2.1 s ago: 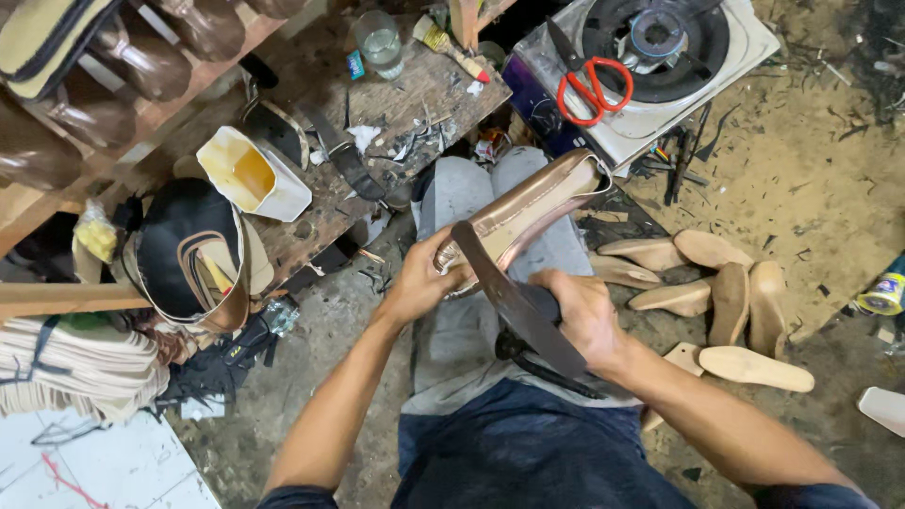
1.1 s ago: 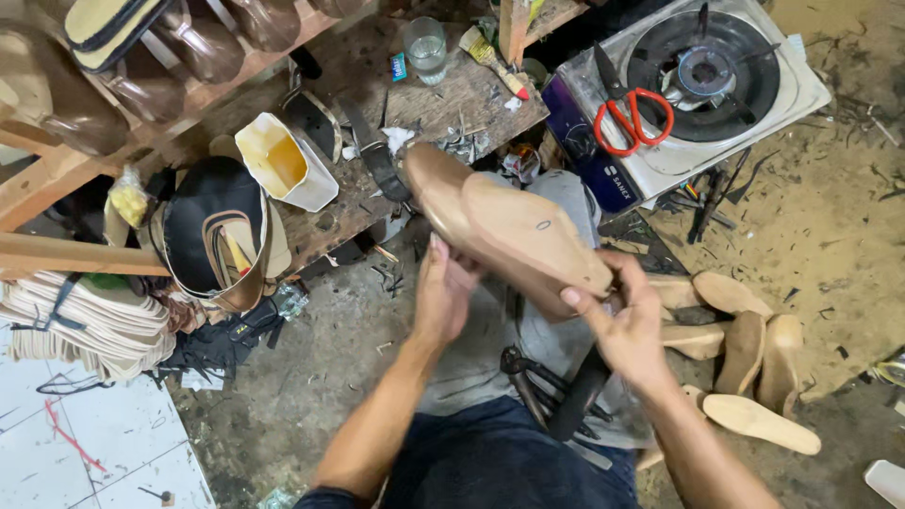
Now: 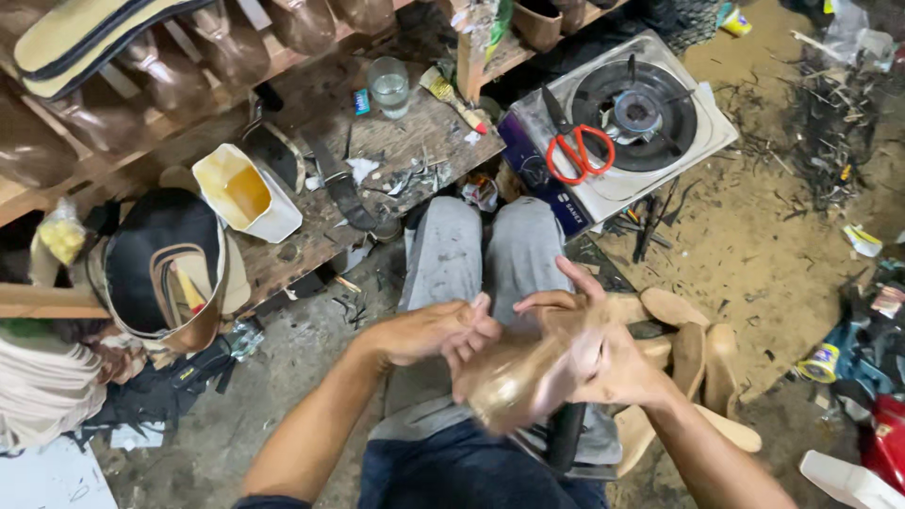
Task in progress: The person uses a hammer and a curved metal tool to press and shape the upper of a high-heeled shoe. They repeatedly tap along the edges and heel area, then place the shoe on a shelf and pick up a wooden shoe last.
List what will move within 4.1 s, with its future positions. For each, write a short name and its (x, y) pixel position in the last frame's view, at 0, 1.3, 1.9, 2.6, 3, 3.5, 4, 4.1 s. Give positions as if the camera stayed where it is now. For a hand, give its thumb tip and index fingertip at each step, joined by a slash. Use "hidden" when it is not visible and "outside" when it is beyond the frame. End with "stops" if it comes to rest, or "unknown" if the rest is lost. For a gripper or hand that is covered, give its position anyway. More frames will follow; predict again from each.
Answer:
bronze shoe on a wooden last: (534, 370) (696, 67) (705, 83) (700, 109) (705, 80) (689, 86) (519, 274) (495, 276)
left hand: (475, 287)/(507, 329) (456, 281)/(471, 269) (458, 281)/(474, 269) (456, 280)/(472, 269) (457, 279)/(472, 268) (457, 277)/(472, 266) (504, 247)/(477, 196) (495, 251)/(463, 193)
right hand: (555, 388)/(569, 259) (673, 113)/(712, 87) (725, 125)/(740, 57) (679, 102)/(710, 117) (679, 138)/(739, 96) (669, 140)/(721, 107) (568, 288)/(501, 305) (536, 318)/(505, 327)

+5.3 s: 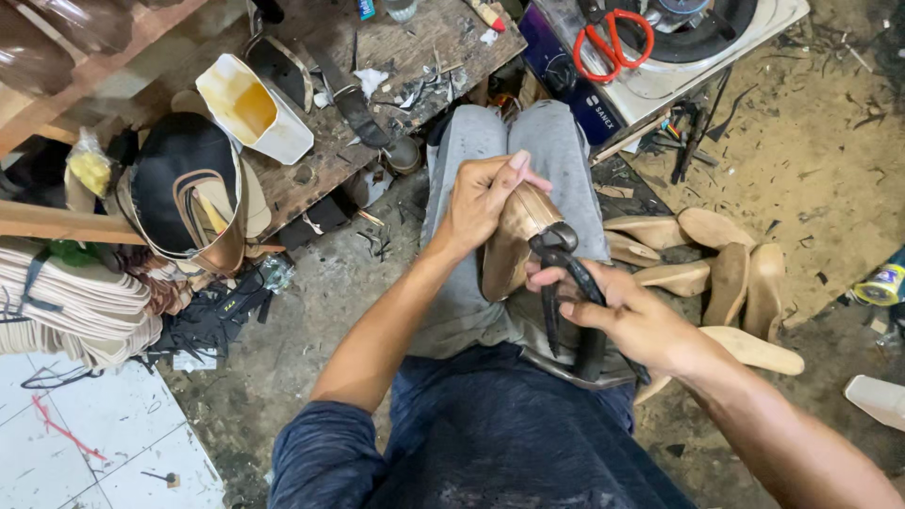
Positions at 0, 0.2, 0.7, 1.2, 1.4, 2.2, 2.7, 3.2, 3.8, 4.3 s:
bronze shoe on a wooden last: (512, 240) (516, 240) (527, 236) (526, 243) (524, 240) (526, 243) (523, 242) (518, 239) (489, 183) (478, 208)
black metal pincers: (568, 283) (583, 268) (610, 201) (575, 206) (572, 198) (586, 207) (586, 211) (588, 210) (541, 223) (506, 240)
left hand: (522, 157)/(543, 182) (525, 154)/(541, 183) (549, 133)/(550, 167) (544, 142)/(552, 172) (537, 136)/(546, 168) (539, 143)/(551, 175) (535, 141)/(549, 175) (529, 136)/(547, 175) (462, 90)/(490, 149) (427, 127)/(453, 179)
right hand: (567, 311)/(540, 289) (565, 288)/(557, 284) (619, 235)/(617, 216) (608, 235)/(605, 221) (613, 223)/(605, 206) (615, 235)/(609, 212) (600, 238)/(597, 217) (564, 222)/(592, 225) (548, 244)/(560, 229) (531, 261)/(531, 240)

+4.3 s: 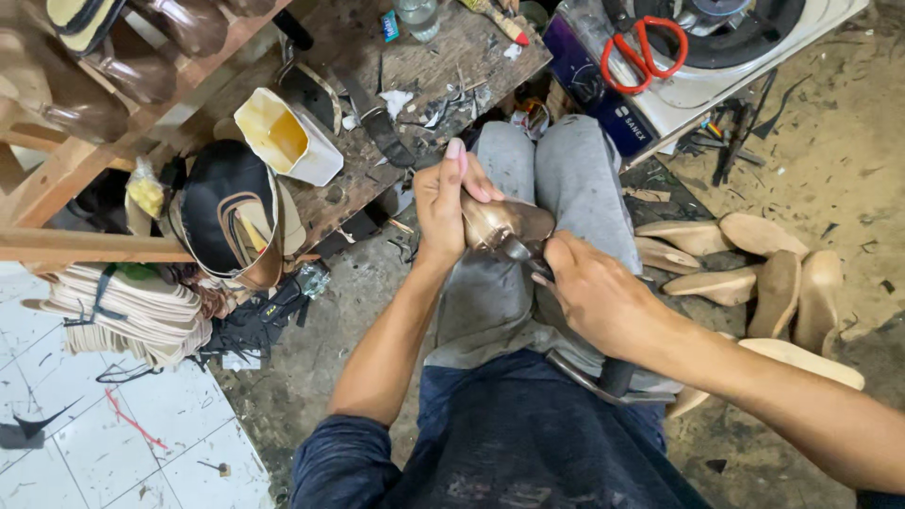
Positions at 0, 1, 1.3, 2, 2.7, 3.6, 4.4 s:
bronze shoe on a wooden last: (502, 226) (492, 233) (485, 235) (482, 233) (555, 194) (570, 191) (552, 198)
black-handled hammer with curved metal head: (615, 379) (615, 379) (615, 379) (615, 379) (631, 391) (522, 213) (592, 233)
black metal pincers: (530, 259) (505, 270) (507, 275) (483, 264) (515, 342) stops
left hand: (450, 148)/(476, 197) (425, 175)/(450, 218) (416, 182)/(441, 225) (403, 177)/(430, 218) (441, 136)/(464, 154) (448, 143)/(475, 159) (447, 140)/(477, 154)
right hand: (556, 280)/(555, 260) (544, 306)/(537, 281) (514, 301)/(527, 281) (505, 302)/(509, 280) (663, 390)/(623, 356) (528, 245)/(542, 220) (536, 235)/(545, 218)

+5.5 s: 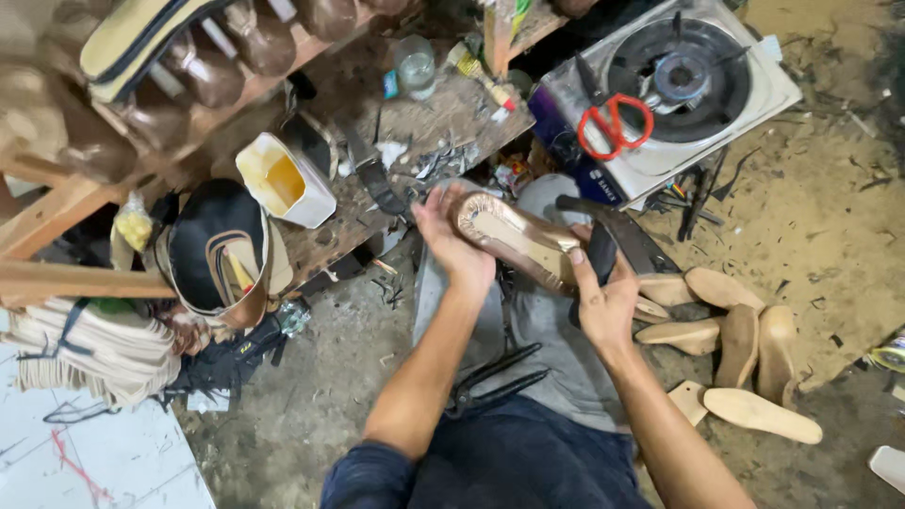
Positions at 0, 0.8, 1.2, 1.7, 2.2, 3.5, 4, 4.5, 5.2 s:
bronze shoe on a wooden last: (520, 240) (513, 251) (513, 246) (504, 250) (498, 254) (505, 250) (506, 252) (505, 252) (537, 203)
black-handled hammer with curved metal head: (602, 252) (598, 320) (595, 321) (798, 423) (613, 265) (669, 314) (640, 304) (598, 299) (581, 383)
left hand: (423, 211)/(449, 190) (541, 266)/(543, 196) (551, 261)/(538, 198) (545, 261)/(532, 212) (546, 265)/(533, 213) (551, 259)/(529, 212) (551, 262)/(529, 214) (551, 262)/(524, 218) (538, 259)/(521, 156)
right hand: (577, 254)/(583, 235) (580, 310)/(575, 312) (574, 311)/(571, 314) (665, 337)/(663, 309) (597, 286)/(613, 280) (625, 300)/(620, 296) (605, 297)/(607, 297) (569, 293)/(586, 290) (570, 287)/(599, 241)

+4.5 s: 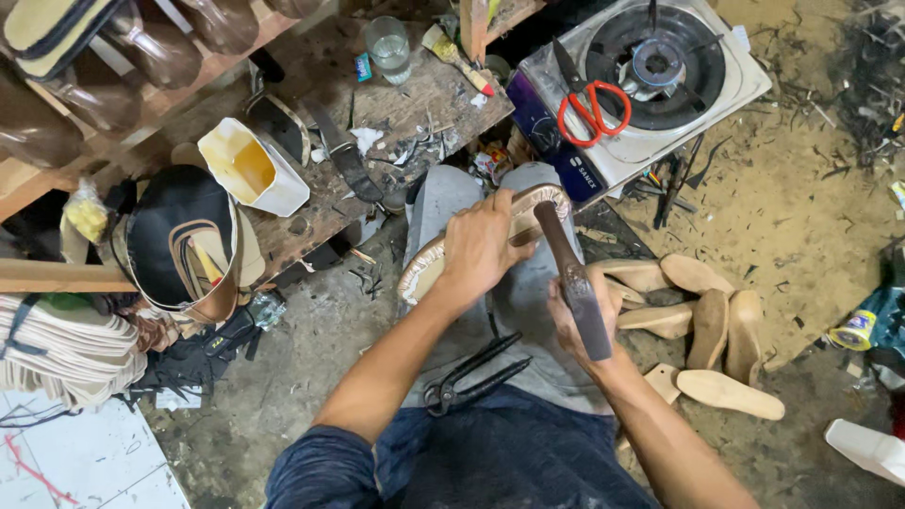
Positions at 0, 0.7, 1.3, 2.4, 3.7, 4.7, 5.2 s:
bronze shoe on a wooden last: (484, 240) (519, 192) (517, 243) (412, 181) (381, 242) (451, 273) (514, 243)
black-handled hammer with curved metal head: (575, 286) (563, 361) stops
black metal pincers: (475, 375) (475, 375) (475, 375) (489, 310) (409, 130) (412, 121) (412, 121)
left hand: (530, 250)/(503, 205) (517, 246)/(499, 140) (501, 278)/(476, 190) (434, 178)/(415, 153) (420, 250)/(383, 217) (372, 205)/(439, 180) (493, 225)/(496, 212)
right hand: (547, 280)/(564, 277) (549, 274)/(577, 227) (523, 283)/(558, 220) (469, 314)/(474, 301) (427, 146)/(420, 125) (493, 351)/(510, 294) (550, 291)/(504, 285)

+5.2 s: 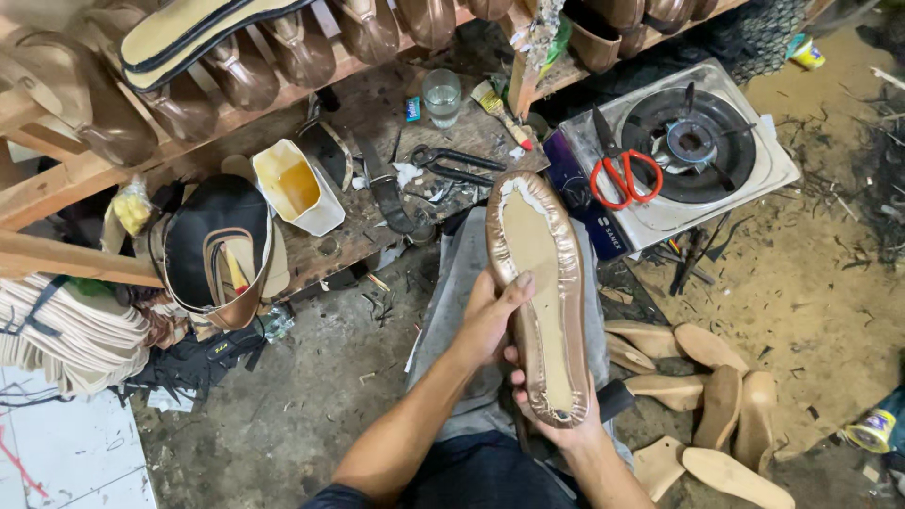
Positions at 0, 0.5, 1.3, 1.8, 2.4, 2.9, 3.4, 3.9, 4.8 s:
bronze shoe on a wooden last: (539, 294) (554, 282) (580, 258) (369, 210) outside outside hidden hidden hidden
black-handled hammer with curved metal head: (608, 403) (608, 403) (608, 403) (541, 383) (541, 414) (559, 440) (595, 440) stops
flat black and tan insole: (212, 28) (212, 28) (212, 28) (212, 28) (212, 28) outside (424, 67) (598, 277) (620, 255)
wooden shoe last: hidden hidden hidden hidden hidden hidden hidden (635, 361) (669, 317)
left hand: (519, 274)/(523, 261) (529, 278)/(512, 216) (542, 306)/(535, 246) (408, 292)/(366, 255) outside (211, 31)/outside (336, 159)/(335, 107) (544, 255)/(602, 277) (551, 259)/(593, 289)
right hand: (567, 347)/(521, 334) (596, 355)/(546, 315) (585, 330)/(581, 288) (528, 374)/(527, 346) (535, 416)/(542, 407) (558, 374)/(569, 377) (660, 343)/(657, 353) (605, 379)/(597, 381) (628, 356)/(645, 337)

